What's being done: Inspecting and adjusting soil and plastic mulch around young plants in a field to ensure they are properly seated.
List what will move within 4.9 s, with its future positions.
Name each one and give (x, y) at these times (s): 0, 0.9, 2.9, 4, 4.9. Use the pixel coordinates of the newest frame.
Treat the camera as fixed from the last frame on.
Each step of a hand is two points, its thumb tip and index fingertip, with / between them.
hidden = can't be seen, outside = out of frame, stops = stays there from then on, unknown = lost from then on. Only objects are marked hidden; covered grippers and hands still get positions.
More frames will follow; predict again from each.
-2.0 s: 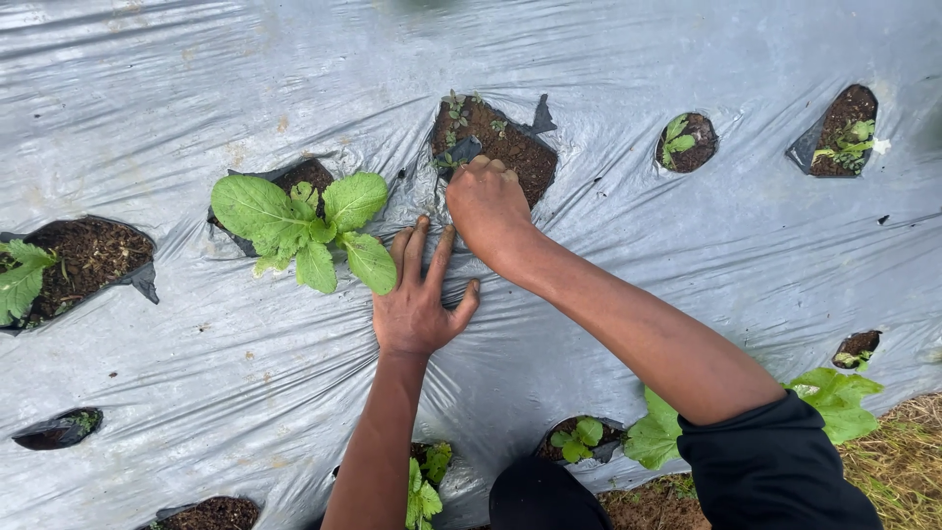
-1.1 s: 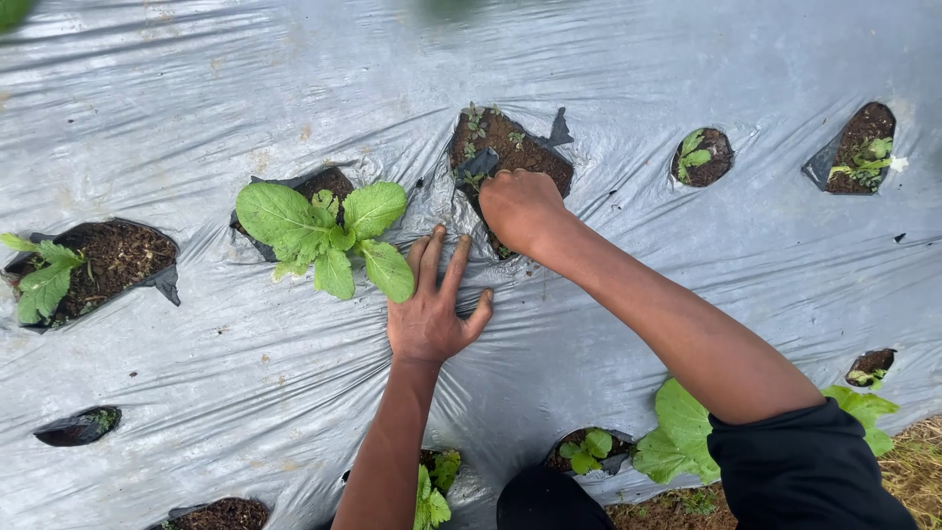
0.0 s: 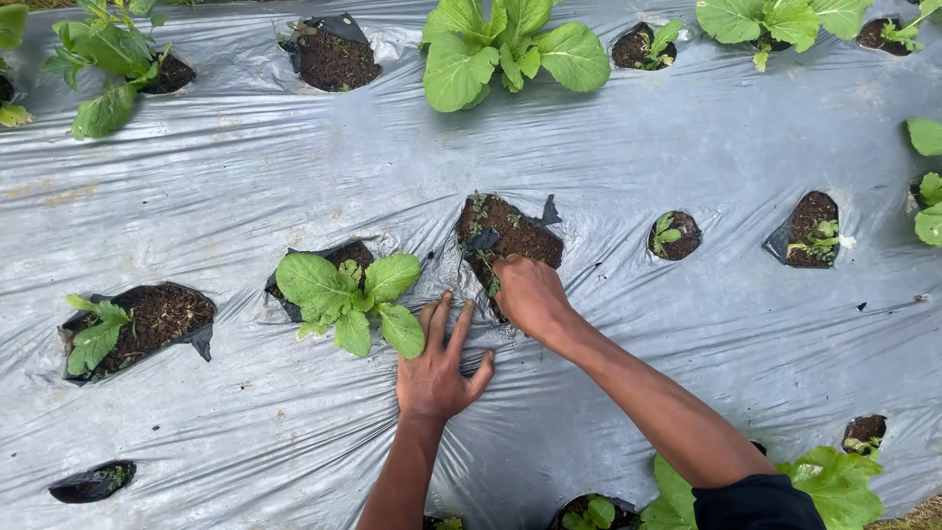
small bunch of green weeds: (492, 280) (490, 260) outside hidden hidden
left hand: (488, 350)/(472, 303) (488, 351)/(471, 304) (474, 358)/(467, 324) (475, 351)/(459, 305) (475, 349)/(458, 303)
right hand: (509, 294)/(500, 283) (490, 266)/(483, 255) outside (515, 292)/(511, 269) (504, 281)/(501, 285)

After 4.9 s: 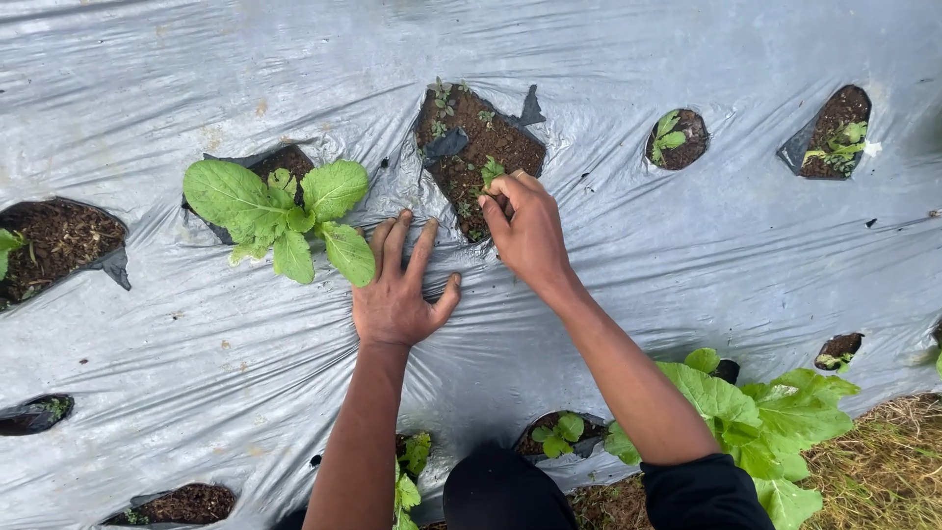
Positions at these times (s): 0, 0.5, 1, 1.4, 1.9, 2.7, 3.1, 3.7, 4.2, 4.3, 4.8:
small bunch of blue-green weed sprigs: (442, 100) (442, 100) (442, 100) (442, 100) (442, 100) (442, 100) (442, 100) (459, 89) (473, 79) (464, 95) (460, 106)
right hand: (487, 197)/(484, 201) (466, 218)/(466, 204) (503, 223)/(492, 220) (533, 213)/(531, 207) (485, 226)/(488, 208) (504, 205)/(498, 203) (463, 108)/(457, 95) (442, 114)/(439, 98) (478, 85)/(470, 78) (467, 99)/(458, 91) (455, 100)/(449, 93)

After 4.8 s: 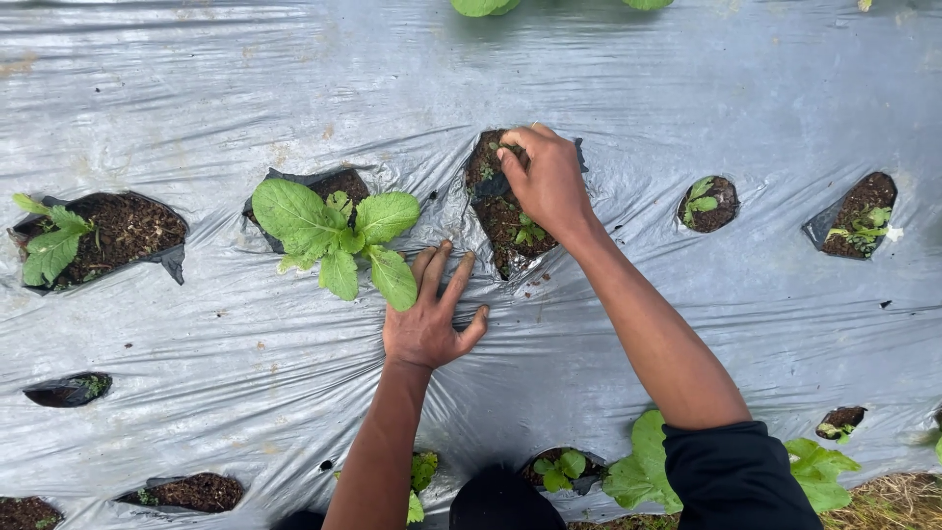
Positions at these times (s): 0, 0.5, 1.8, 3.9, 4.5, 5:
small bunch of blue-green weed sprigs: (511, 152) (483, 172) (534, 147) outside stops
left hand: (483, 305)/(473, 257) (483, 306)/(473, 257) (489, 305)/(477, 256) (433, 313)/(418, 280) (402, 407)/(406, 371) (409, 346)/(409, 301)
right hand: (506, 146)/(501, 138) (485, 179)/(483, 157) (542, 174)/(536, 168) outside outside (479, 353)/(476, 329)

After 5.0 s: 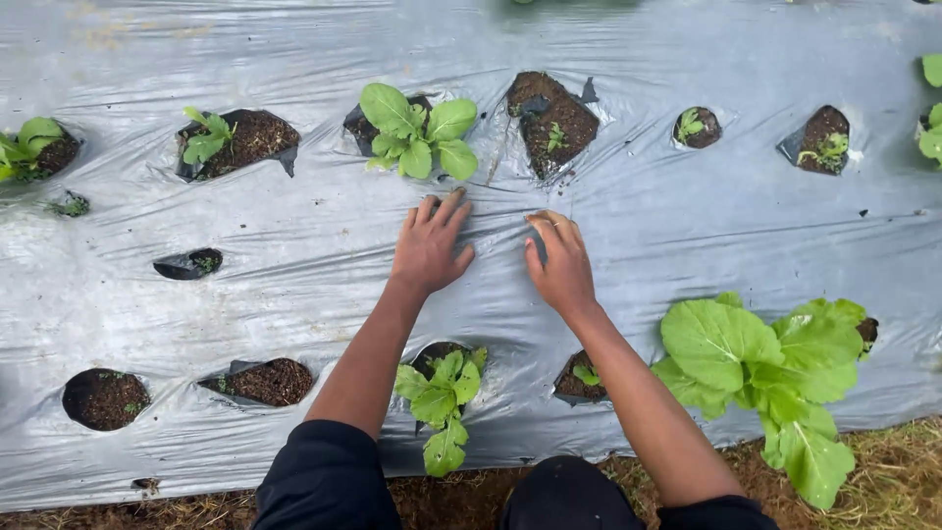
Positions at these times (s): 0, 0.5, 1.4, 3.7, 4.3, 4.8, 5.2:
left hand: (467, 250)/(468, 208) (432, 174)/(413, 139) (430, 173)/(411, 132) (439, 202)/(389, 207) (702, 443)/(744, 463) (727, 352)/(776, 358) (710, 460)/(754, 460)
right hand: (529, 240)/(526, 219) (509, 233)/(513, 211) (463, 158)/(470, 135) outside outside/(662, 516) outside/(675, 525) outside

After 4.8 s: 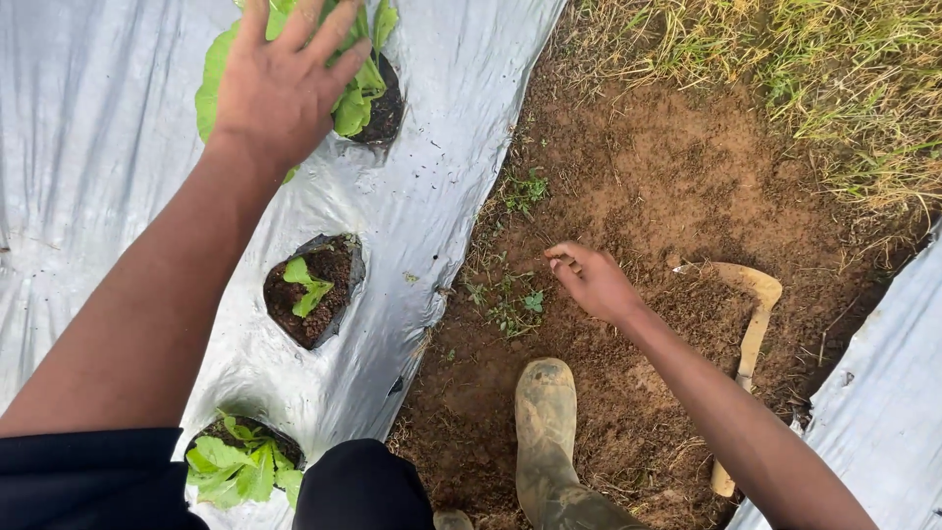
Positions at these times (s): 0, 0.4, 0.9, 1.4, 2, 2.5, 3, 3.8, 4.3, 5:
left hand: (332, 105)/(368, 39) (435, 218)/(465, 160) (498, 324)/(513, 275) (549, 358)/(549, 318) unknown
right hand: (557, 267)/(543, 257) (577, 269)/(567, 256) (728, 385)/(756, 389) (717, 525)/(738, 512) outside outside outside outside outside outside

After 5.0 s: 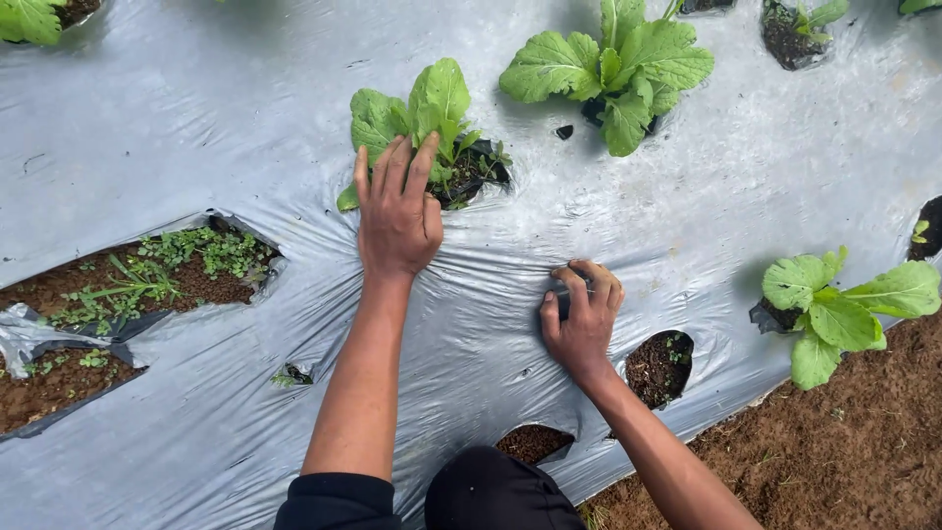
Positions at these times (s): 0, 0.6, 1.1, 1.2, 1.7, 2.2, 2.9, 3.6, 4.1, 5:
small green weed sprig: (497, 156) (497, 156) (497, 156) (497, 156) (497, 156) (497, 156) (497, 170) (506, 159) (547, 302) (547, 302)
left hand: (422, 195)/(437, 134) (417, 181)/(420, 131) stops
right hand: (550, 292)/(555, 272) (443, 191)/(454, 188) (459, 194)/(466, 204) (460, 197)/(466, 204) (445, 197)/(452, 189) (503, 179)/(495, 157) (501, 174)/(503, 171) (495, 149)/(491, 146) (508, 186)/(502, 173) (499, 171)/(498, 173)

